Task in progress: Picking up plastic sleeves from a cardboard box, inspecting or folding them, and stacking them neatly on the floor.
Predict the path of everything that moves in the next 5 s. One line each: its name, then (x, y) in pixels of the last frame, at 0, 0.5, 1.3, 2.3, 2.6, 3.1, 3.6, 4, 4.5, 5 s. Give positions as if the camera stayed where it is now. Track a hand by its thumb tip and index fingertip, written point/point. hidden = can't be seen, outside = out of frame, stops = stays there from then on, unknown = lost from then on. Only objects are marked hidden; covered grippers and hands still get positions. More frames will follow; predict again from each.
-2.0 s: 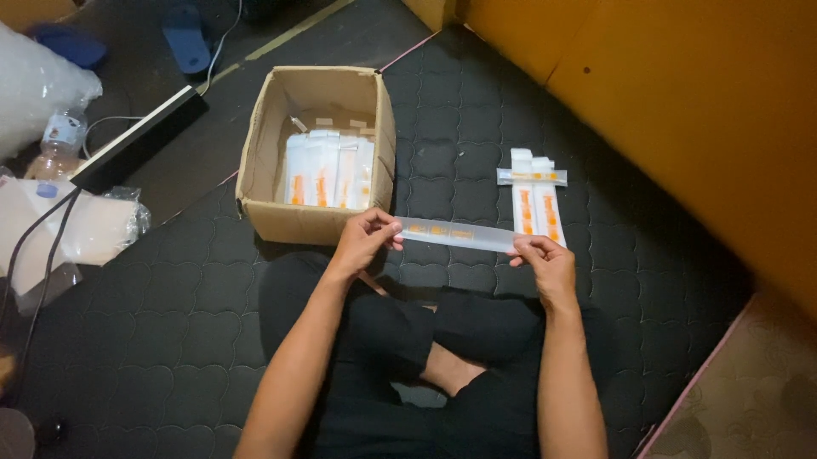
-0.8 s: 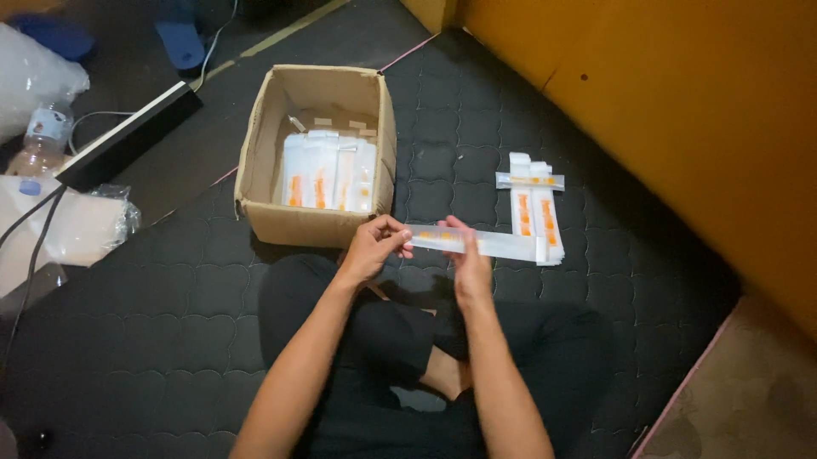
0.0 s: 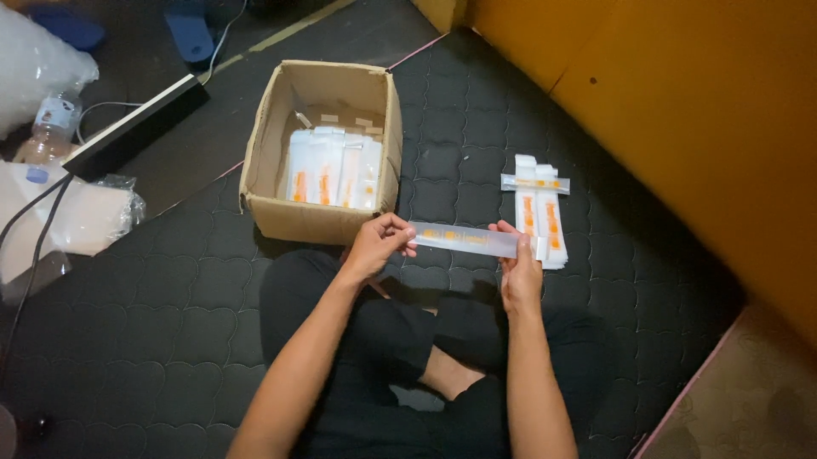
clear plastic sleeve with orange print: (474, 241) (474, 256) (450, 242) (458, 231) (457, 234) (457, 236) (460, 237) (461, 219) (452, 247) (468, 215)
left hand: (412, 232)/(412, 230) (421, 250)/(418, 235) (424, 238)/(422, 242) (398, 222)/(394, 228) (398, 226)/(397, 230) (398, 228)/(398, 229) (401, 225)/(399, 227) (450, 246)/(452, 240) (452, 206)/(455, 210) (481, 183)/(485, 190)
right hand: (530, 234)/(504, 220) (519, 232)/(510, 206) (429, 231)/(419, 208) (513, 236)/(517, 227) (516, 239)/(519, 233) (518, 242)/(520, 237) (519, 246)/(521, 241) (518, 241)/(522, 236) (466, 286)/(471, 281) (472, 313)/(475, 309)

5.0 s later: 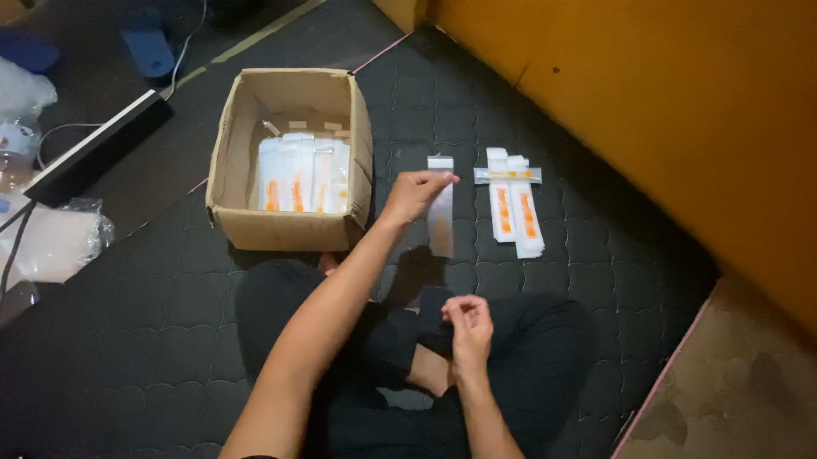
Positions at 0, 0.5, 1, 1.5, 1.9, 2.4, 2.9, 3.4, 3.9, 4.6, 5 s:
clear plastic sleeve with orange print: (440, 209) (465, 215) (507, 188) (496, 200) (505, 203) (502, 192) (497, 186) (501, 183) stops
left hand: (449, 177)/(455, 183) (477, 164)/(472, 168) (522, 144)/(515, 149) (473, 167)/(472, 154) (471, 180)/(475, 161) (476, 170)/(474, 166) (474, 171)/(474, 164) (478, 171)/(476, 155) (463, 151)/(465, 134) (301, 125)/(298, 117) (307, 173)/(308, 161)
right hand: (451, 306)/(454, 302) (477, 234)/(473, 229) (510, 230)/(511, 222) (500, 240)/(507, 231) (517, 238)/(511, 236) (510, 222)/(507, 219) (499, 219)/(500, 220) (502, 213)/(508, 216) (508, 215)/(519, 217) (303, 131)/(301, 117) (332, 187)/(355, 169)

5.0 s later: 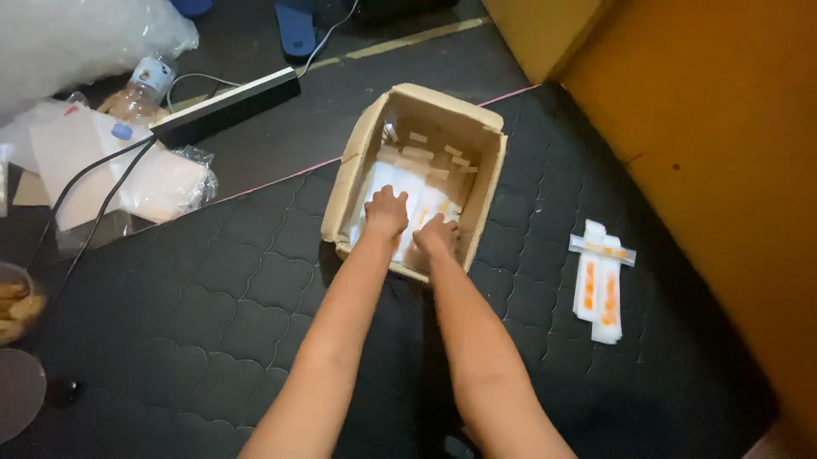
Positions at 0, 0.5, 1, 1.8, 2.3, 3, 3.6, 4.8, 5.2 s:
clear plastic sleeve with orange print: (435, 210) (448, 202) (427, 202) (447, 192) (520, 289) (547, 317) (539, 316) (559, 363) (548, 364)
left hand: (400, 213)/(403, 199) (406, 223)/(406, 211) (434, 185)/(433, 192) (458, 178)/(455, 174) (477, 263)/(470, 263) (493, 297)/(495, 298) (487, 293)/(490, 292) (513, 391)/(514, 388) (550, 309)/(549, 307)
right hand: (415, 229)/(440, 217) (431, 221)/(440, 213) (441, 195)/(435, 197) (452, 199)/(457, 188) (556, 310)/(555, 296) (605, 334)/(607, 326) (599, 336)/(600, 329) (598, 305)/(591, 302) (562, 316)/(568, 288)

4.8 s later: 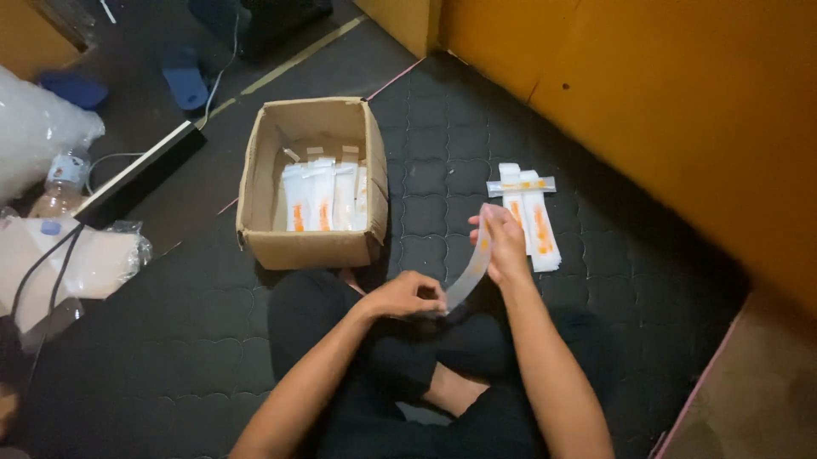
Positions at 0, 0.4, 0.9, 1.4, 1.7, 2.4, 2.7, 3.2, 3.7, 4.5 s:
clear plastic sleeve with orange print: (474, 272) (465, 277) (455, 250) (451, 246) (447, 239) (459, 232) (464, 239) (457, 249) (457, 250) (472, 266)
left hand: (440, 311)/(442, 308) (452, 228)/(455, 228) (452, 188)/(453, 191) (446, 186)/(448, 187) (428, 184)/(429, 183) (396, 215)/(397, 214) (399, 243)/(402, 231) (401, 242)/(405, 245) (403, 241)/(406, 243) (436, 309)/(440, 304)
right hand: (490, 209)/(486, 210) (457, 229)/(456, 204) (450, 264)/(456, 239) (451, 282)/(436, 275) (459, 278)/(449, 273) (504, 247)/(503, 246) (509, 237)/(512, 238) (499, 248)/(501, 249) (501, 246)/(502, 247) (499, 233)/(494, 233)

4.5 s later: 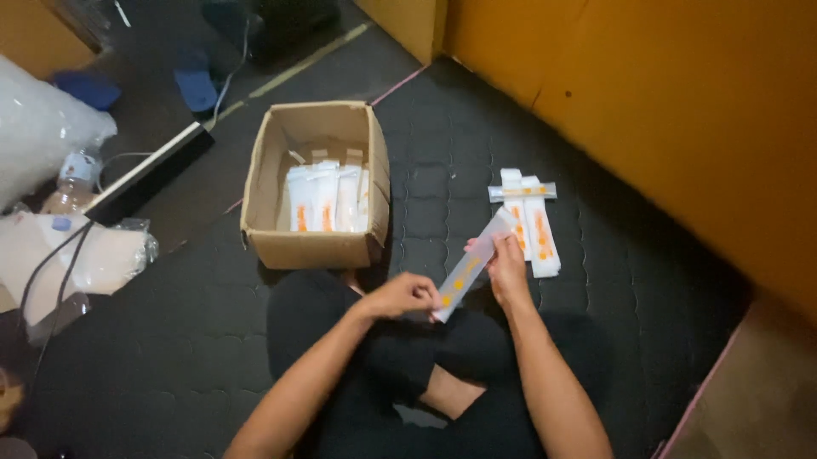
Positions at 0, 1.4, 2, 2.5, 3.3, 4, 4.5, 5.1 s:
clear plastic sleeve with orange print: (471, 265) (456, 218) (458, 219) (458, 221) (479, 245) (462, 223) (458, 231) (459, 232)
left hand: (435, 306)/(439, 302) (465, 168)/(463, 172) (470, 171)/(468, 172) (468, 173)/(465, 175) (463, 186)/(472, 188) (464, 163)/(463, 169) (461, 175)/(461, 179) (464, 176)/(463, 180)
right hand: (499, 233)/(494, 233) (459, 271)/(447, 267) (457, 272)/(445, 274) (462, 276)/(449, 276) (483, 200)/(481, 192) (456, 245)/(478, 233) (452, 285)/(469, 277) (452, 286)/(470, 277)

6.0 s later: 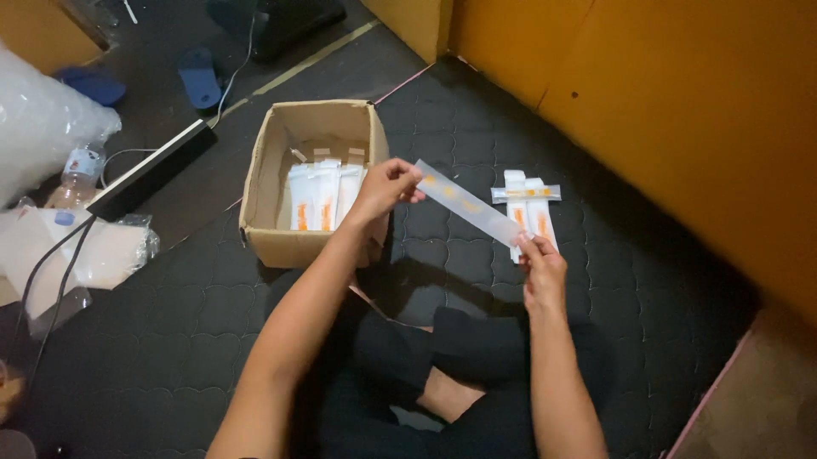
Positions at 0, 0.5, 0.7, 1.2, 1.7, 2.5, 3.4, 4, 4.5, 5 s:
clear plastic sleeve with orange print: (470, 207) (460, 224) (461, 229) (484, 242) (468, 241) (471, 261) (445, 239) (449, 244) stops
left hand: (418, 176)/(418, 174) (401, 218)/(400, 219) (400, 225)/(401, 226) (427, 238)/(427, 238) (413, 238)/(413, 238) (424, 262)/(429, 251) (426, 241)/(431, 250) (394, 244)/(399, 251) (397, 248)/(402, 256) (389, 246)/(394, 250)
right hand: (521, 238)/(526, 239) (522, 225)/(530, 222) (523, 228)/(532, 224) (442, 236)/(430, 239) (499, 229)/(477, 224) (547, 233)/(510, 219) (443, 242)/(442, 213) (490, 247)/(492, 230) (493, 246)/(495, 237) (499, 246)/(499, 240)

